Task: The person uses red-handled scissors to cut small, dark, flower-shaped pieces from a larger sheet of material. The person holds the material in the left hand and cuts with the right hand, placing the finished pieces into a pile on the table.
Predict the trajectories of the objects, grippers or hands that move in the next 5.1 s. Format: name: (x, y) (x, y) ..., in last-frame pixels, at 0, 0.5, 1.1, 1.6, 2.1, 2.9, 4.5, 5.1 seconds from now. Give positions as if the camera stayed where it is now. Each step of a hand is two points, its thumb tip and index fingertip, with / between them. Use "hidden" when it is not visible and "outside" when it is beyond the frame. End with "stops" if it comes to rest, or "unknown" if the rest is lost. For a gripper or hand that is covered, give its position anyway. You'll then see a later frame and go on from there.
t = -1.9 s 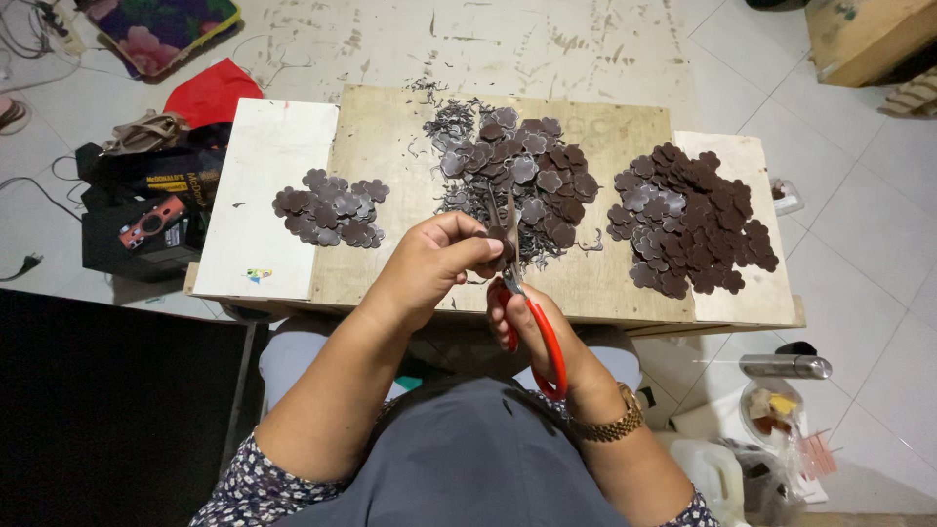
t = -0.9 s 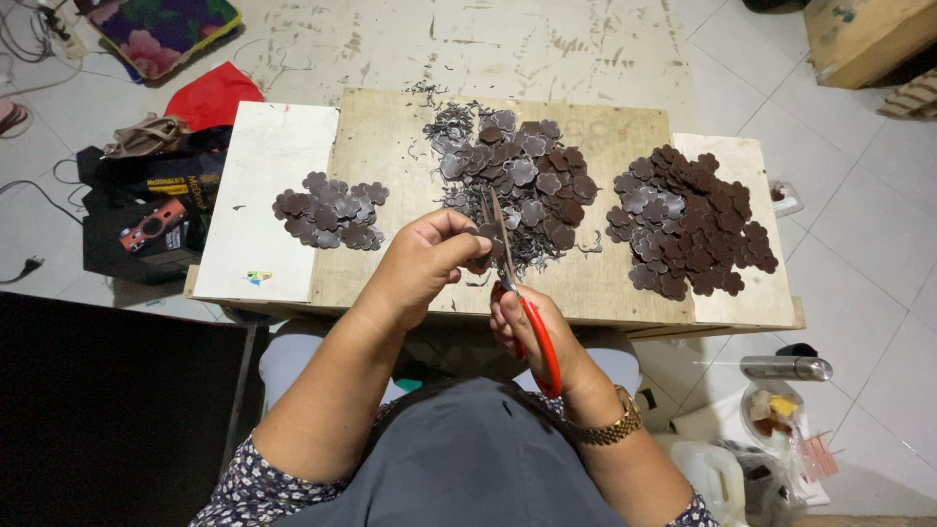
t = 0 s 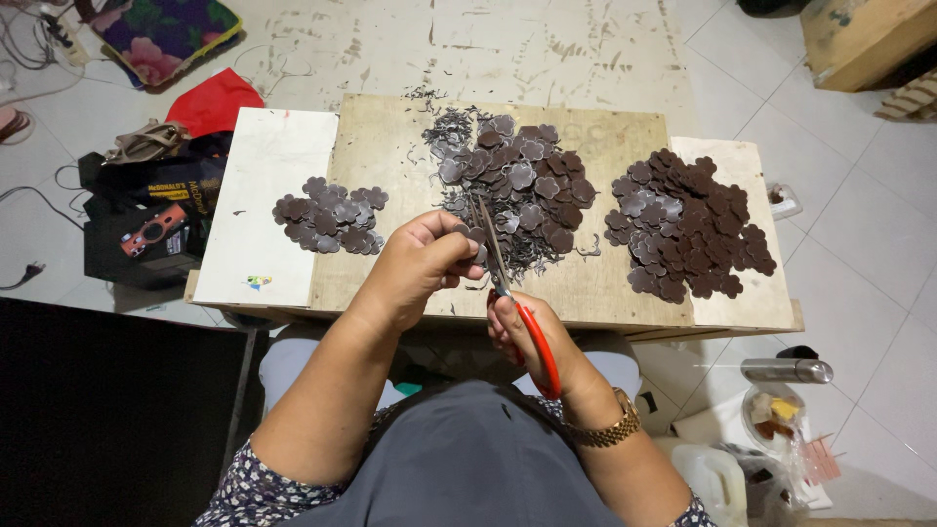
red-handled scissors: (502, 287) (509, 285) (529, 275) (500, 294) (501, 290) (540, 276) (599, 258) (589, 286)
dark brown flower-shaped piece: (471, 243) (467, 242) (468, 232) (470, 236) (466, 234) (441, 234) hidden hidden
left hand: (469, 241)/(465, 240) (465, 240)/(461, 237) (461, 241)/(471, 237) (470, 239)/(470, 250) (473, 235)/(473, 246) (452, 232)/(452, 226) unknown
right hand: (503, 298)/(501, 332) (507, 296)/(504, 332) (530, 276)/(513, 312) (496, 311)/(482, 328) (496, 303)/(490, 326) (536, 282)/(520, 307) (599, 248)/(578, 272) (584, 246)/(568, 269)

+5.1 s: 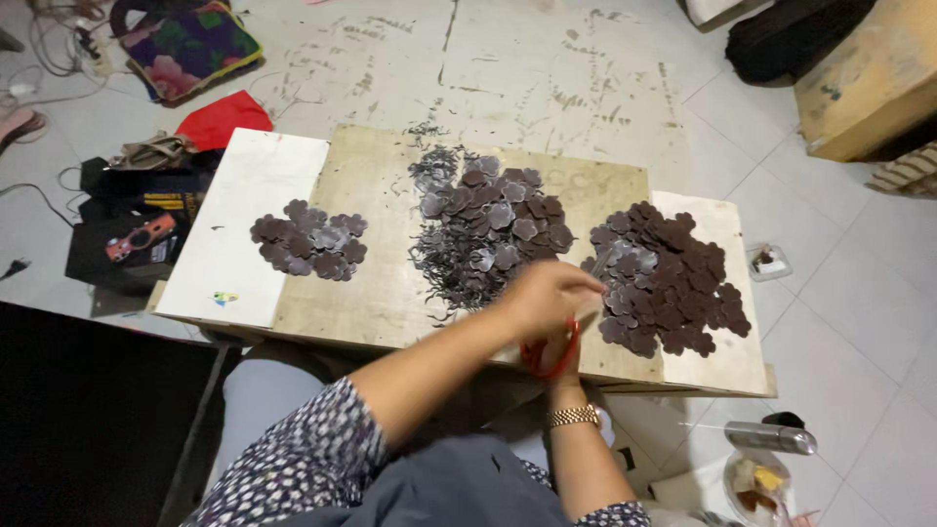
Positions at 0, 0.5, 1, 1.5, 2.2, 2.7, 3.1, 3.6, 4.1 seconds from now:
red-handled scissors: (564, 331) (563, 311) (561, 311) (571, 307) (574, 307) (575, 303) (631, 239) (639, 251) (533, 282)
dark brown flower-shaped piece: hidden hidden (496, 220) (499, 217) (493, 213) (497, 233) (506, 220) (516, 242) (483, 220)
left hand: (608, 299)/(616, 292) (517, 214)/(516, 186) (508, 226)/(493, 194) (498, 202)/(497, 197) (474, 214)/(478, 191) (473, 242)/(478, 247) (484, 229)/(487, 210) (491, 244)/(500, 220) (477, 226)/(480, 217)
right hand: (561, 290)/(544, 312) (547, 299)/(535, 322) (542, 303)/(533, 325) (551, 294)/(541, 319) (554, 289)/(542, 315) (548, 289)/(537, 307) (541, 250)/(571, 243) (547, 252)/(569, 260) (483, 300)/(489, 307)

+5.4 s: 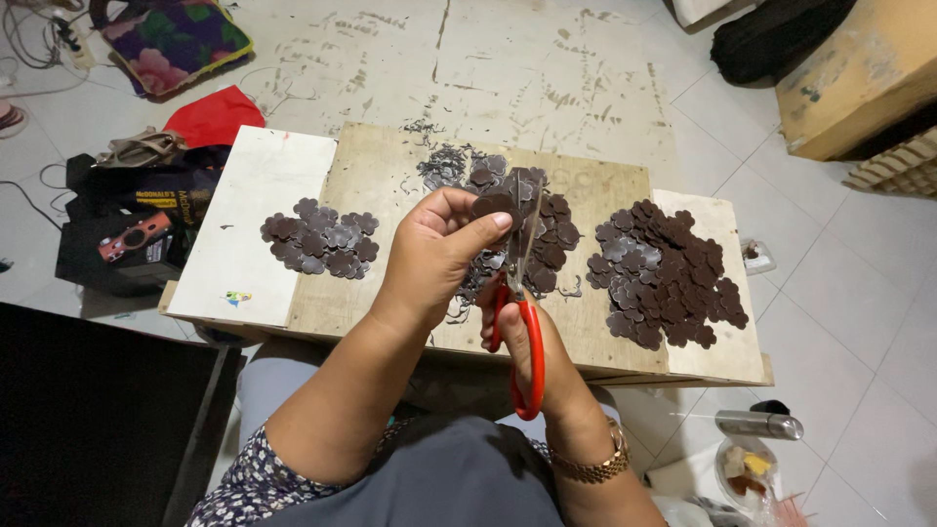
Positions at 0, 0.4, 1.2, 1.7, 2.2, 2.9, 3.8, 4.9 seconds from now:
dark brown flower-shaped piece: (493, 211) (499, 215) (497, 216) (494, 215) (491, 211) (492, 225) (489, 224) (496, 229)
left hand: (498, 219)/(489, 210) (506, 222)/(492, 214) (502, 222)/(489, 216) (497, 221)/(488, 214) (495, 219)/(487, 208) (497, 235)/(490, 211) (492, 233)/(478, 207) (498, 239)/(486, 215)
right hand: (511, 309)/(478, 306) (516, 305)/(488, 313) (524, 305)/(494, 325) (522, 301)/(500, 329) (520, 301)/(504, 331) (520, 310)/(495, 333) (524, 311)/(505, 339) (525, 316)/(502, 339)

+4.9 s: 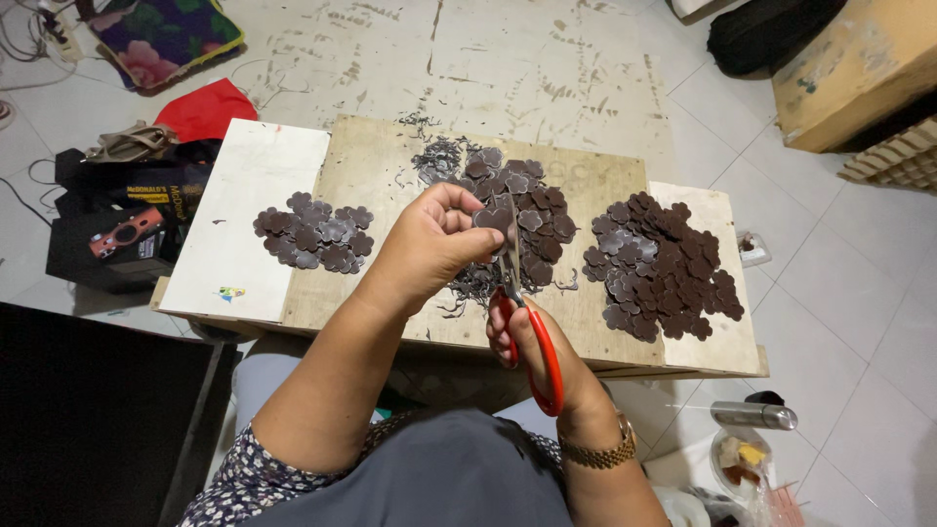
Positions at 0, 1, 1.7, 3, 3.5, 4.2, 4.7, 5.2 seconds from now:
dark brown flower-shaped piece: (492, 222) (497, 229) (500, 238) (507, 240) (501, 238) (489, 235) (483, 232) (477, 229)
left hand: (493, 232)/(481, 208) (500, 237)/(490, 219) (500, 241)/(492, 232) (510, 243)/(501, 244) (504, 240)/(495, 240) (494, 234)/(496, 234) (489, 231)/(491, 232) (483, 226)/(482, 231)

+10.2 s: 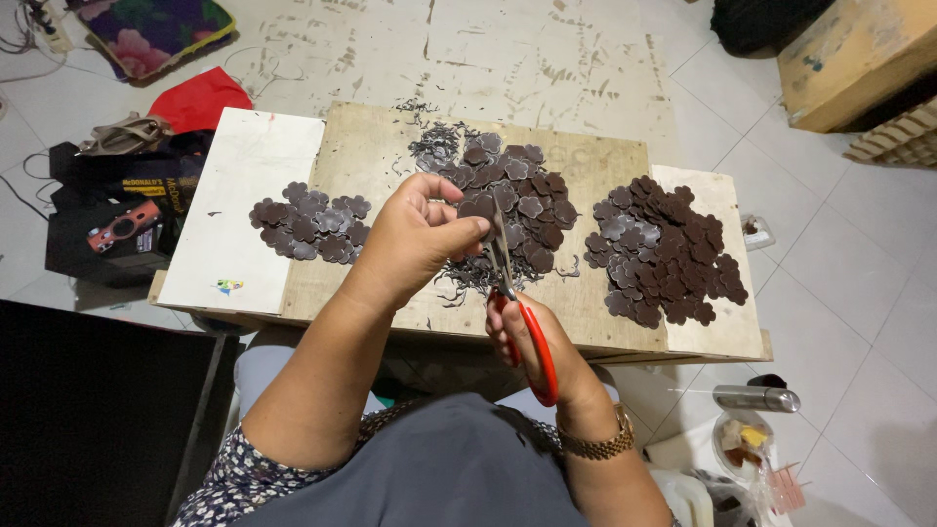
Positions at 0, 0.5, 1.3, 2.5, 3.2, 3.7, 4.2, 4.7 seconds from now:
dark brown flower-shaped piece: (476, 211) (480, 216) (482, 223) (490, 231) (492, 232) (496, 239) stops
left hand: (479, 222)/(460, 196) (482, 226)/(461, 202) (484, 231)/(465, 210) (492, 237)/(477, 225) (495, 239)/(482, 225) (499, 243)/(499, 243) stops
right hand: (508, 303)/(495, 328) (512, 305)/(495, 327) (509, 310)/(488, 325) (512, 318)/(480, 319) (519, 321)/(485, 317) (522, 323)/(489, 326) (527, 326)/(492, 331) (526, 314)/(491, 320)

